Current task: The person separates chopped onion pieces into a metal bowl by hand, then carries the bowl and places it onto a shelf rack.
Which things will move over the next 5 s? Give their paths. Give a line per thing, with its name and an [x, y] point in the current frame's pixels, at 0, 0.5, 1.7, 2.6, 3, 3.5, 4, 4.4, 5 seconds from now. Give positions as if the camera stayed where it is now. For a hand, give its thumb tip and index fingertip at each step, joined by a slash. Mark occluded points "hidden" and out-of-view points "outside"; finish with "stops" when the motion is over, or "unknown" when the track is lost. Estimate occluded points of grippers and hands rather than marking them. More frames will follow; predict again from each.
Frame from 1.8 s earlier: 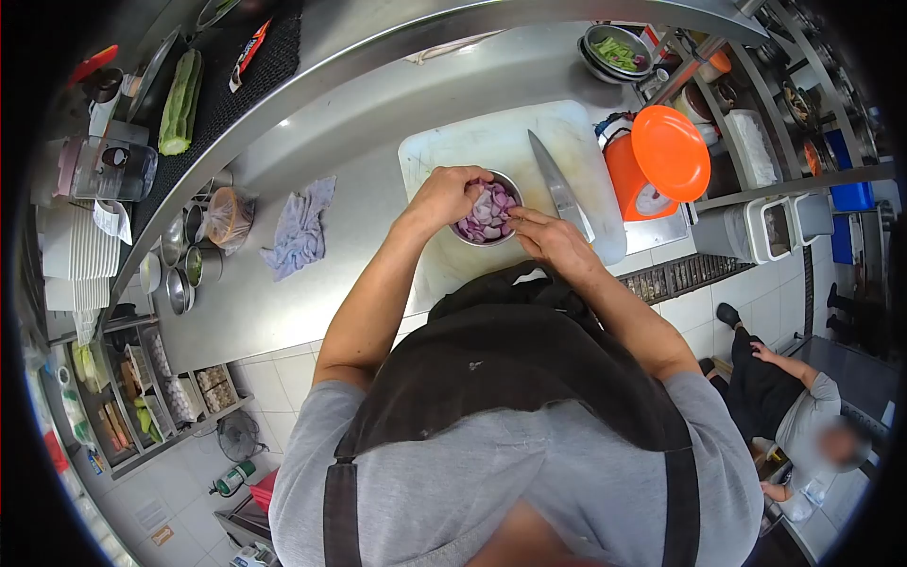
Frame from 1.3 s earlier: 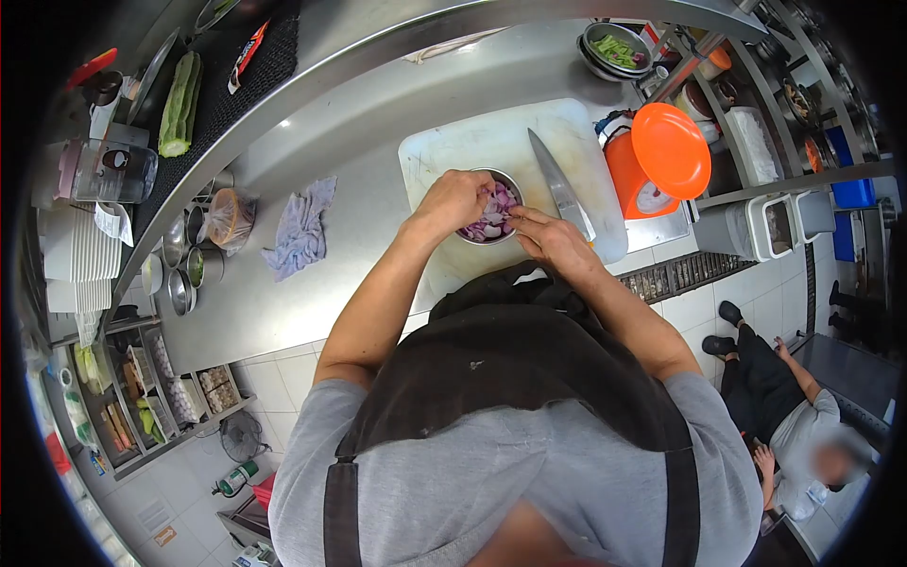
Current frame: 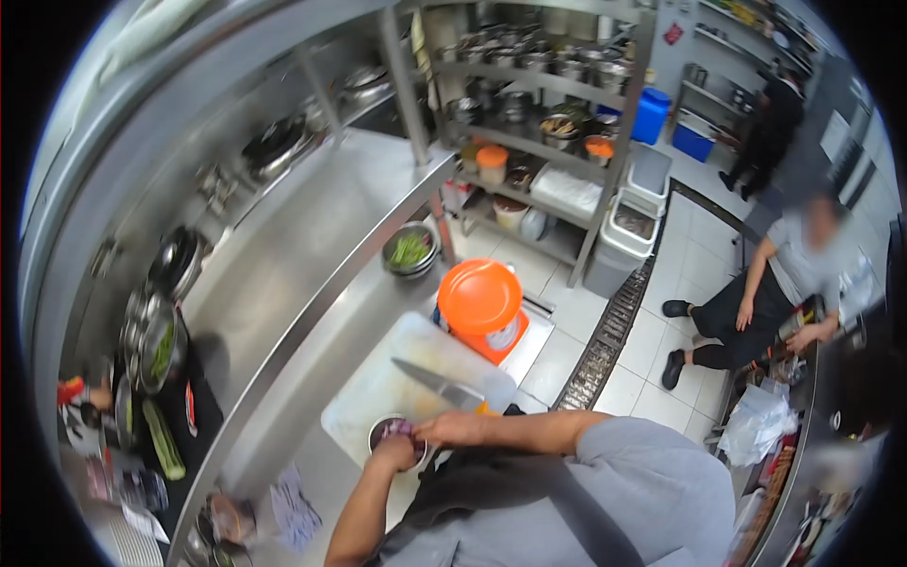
clump of red onion pieces: hidden hidden hidden hidden hidden [373, 435] [378, 434] [395, 434] [399, 434]
left hand: [413, 453]/[410, 447] [416, 458]/[418, 453] [402, 436]/[404, 442] [394, 435]/[391, 432] [390, 430]/[397, 430] [381, 441]/[378, 428] [388, 439]/[386, 427] [394, 439]/[394, 434] [398, 439]/[397, 431]
right hand: [434, 446]/[415, 440] [436, 448]/[423, 443] [408, 441]/[398, 437] [399, 438]/[391, 428] [405, 435]/[401, 429] [405, 435]/[407, 426] [406, 434]/[400, 425] [404, 436]/[400, 428] [404, 436]/[404, 435]

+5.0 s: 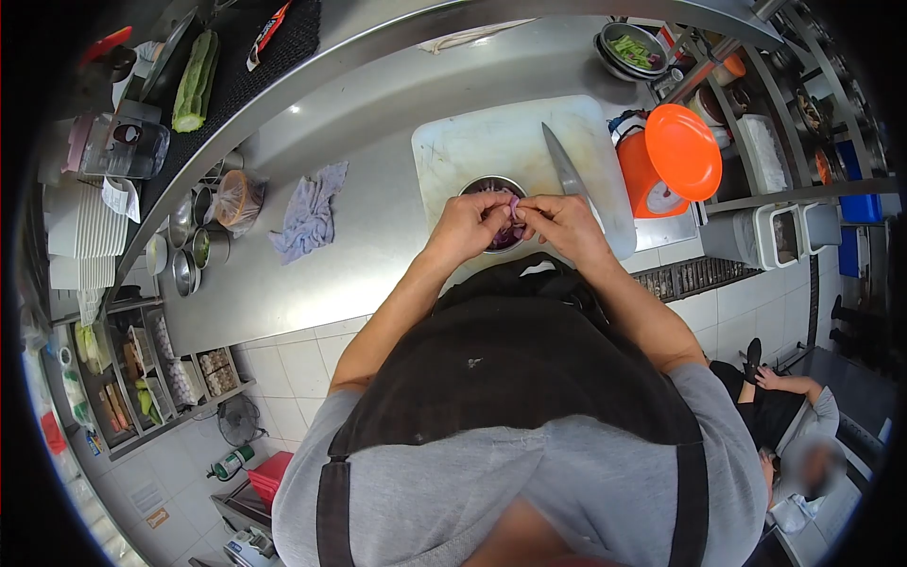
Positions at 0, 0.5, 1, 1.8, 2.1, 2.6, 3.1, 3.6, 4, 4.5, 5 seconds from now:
left hand: [507, 209]/[509, 200] [506, 207]/[510, 197] [508, 213]/[512, 203] [503, 212]/[508, 210] [472, 196]/[480, 181] [509, 228]/[513, 213] [502, 221]/[509, 212] [491, 211]/[493, 202] [498, 215]/[506, 206] [493, 212]/[499, 201] [505, 227]/[508, 215]
right hand: [522, 212]/[517, 210] [523, 206]/[516, 204] [522, 209]/[523, 204] [520, 217]/[518, 214] [519, 211]/[514, 197] [533, 242]/[521, 224] stops

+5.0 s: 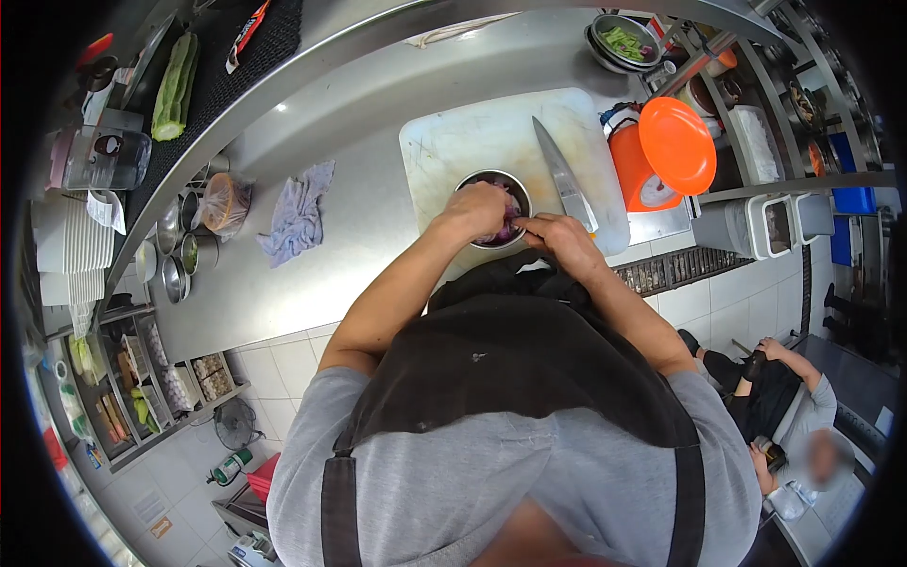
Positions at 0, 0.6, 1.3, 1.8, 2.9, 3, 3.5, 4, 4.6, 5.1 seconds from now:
small metal bowl of chopped red onion: [493, 208] [493, 208] [493, 208] [493, 209] [503, 210] [508, 213] [547, 259] [704, 286] [793, 292] [816, 230]
left hand: [497, 224]/[499, 212] [506, 226]/[505, 222] [475, 207]/[474, 197] [489, 195]/[496, 181] [448, 183]/[453, 170] [422, 175]/[425, 164] [498, 227]/[497, 212] [681, 280]/[684, 246] [778, 281]/[786, 261] [807, 225]/[808, 209]
right hand: [530, 239]/[518, 222] [537, 241]/[525, 229] [534, 240]/[521, 223] [531, 239]/[521, 221] [517, 250]/[523, 220] [521, 253]/[528, 221] [558, 295]/[568, 276] [697, 331]/[711, 315] [780, 320]/[786, 314] [808, 255]/[811, 253]

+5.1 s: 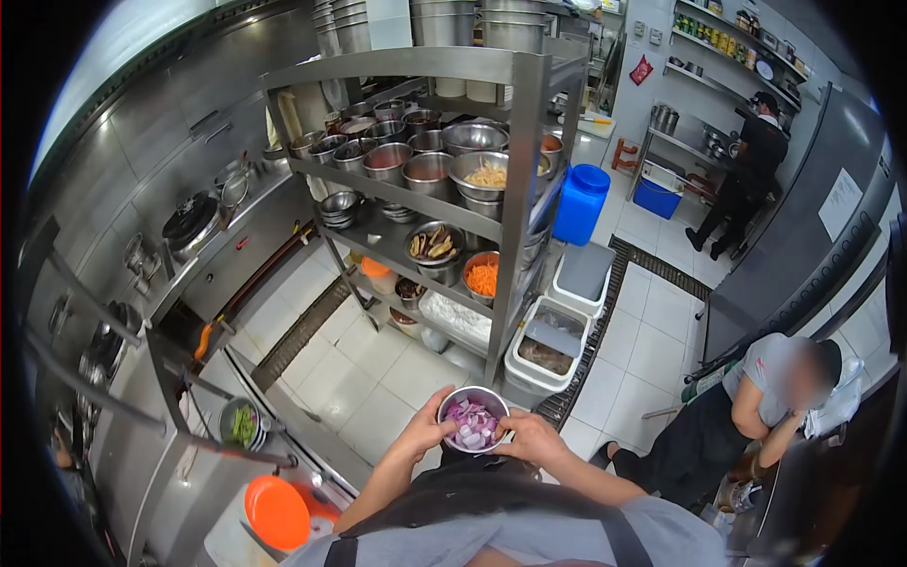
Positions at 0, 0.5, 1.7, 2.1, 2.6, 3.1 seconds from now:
small metal bowl of chopped red onion: [473, 420] [426, 296] hidden hidden hidden hidden
left hand: [460, 427]/[462, 396] [410, 322]/[405, 309] [451, 116]/[451, 107] [452, 110]/[450, 103] [399, 114]/[399, 104] [381, 360]/[381, 367]
right hand: [491, 451]/[501, 435] [437, 317]/[446, 304] [430, 252]/[427, 247] [429, 253]/[426, 248] [433, 264]/[430, 259] [431, 268]/[429, 266]

